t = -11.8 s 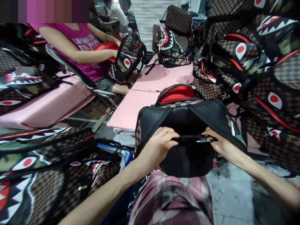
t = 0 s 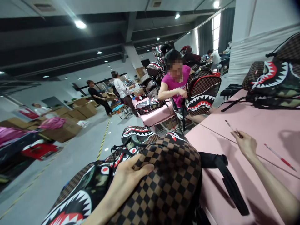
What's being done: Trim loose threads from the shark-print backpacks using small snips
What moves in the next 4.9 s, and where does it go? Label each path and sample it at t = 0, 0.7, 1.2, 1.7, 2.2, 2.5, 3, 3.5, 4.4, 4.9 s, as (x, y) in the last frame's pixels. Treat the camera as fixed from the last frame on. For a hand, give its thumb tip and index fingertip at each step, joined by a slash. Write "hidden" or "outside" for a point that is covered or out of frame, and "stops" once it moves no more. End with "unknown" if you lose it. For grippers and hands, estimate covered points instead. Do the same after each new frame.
checkered shark-print backpack: (159, 181) outside outside outside outside outside outside outside outside (153, 216)
clear pen with black tip: (233, 129) outside outside outside outside outside outside outside outside outside
left hand: (154, 165)/(154, 164) outside outside outside outside outside outside outside outside outside
right hand: (233, 133)/(234, 135) outside outside outside outside outside outside outside outside unknown

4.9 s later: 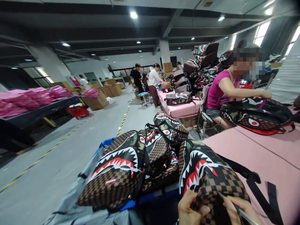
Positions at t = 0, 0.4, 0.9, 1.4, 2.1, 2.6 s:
checkered shark-print backpack: (211, 181) (210, 180) (214, 197) (213, 193) (210, 186) (209, 188)
clear pen with black tip: outside outside outside outside outside (233, 172)
left hand: (207, 209)/(201, 206) (206, 208)/(201, 204) (206, 208)/(202, 200) (207, 207)/(204, 203) (202, 166)/(197, 162) (201, 167)/(198, 163)

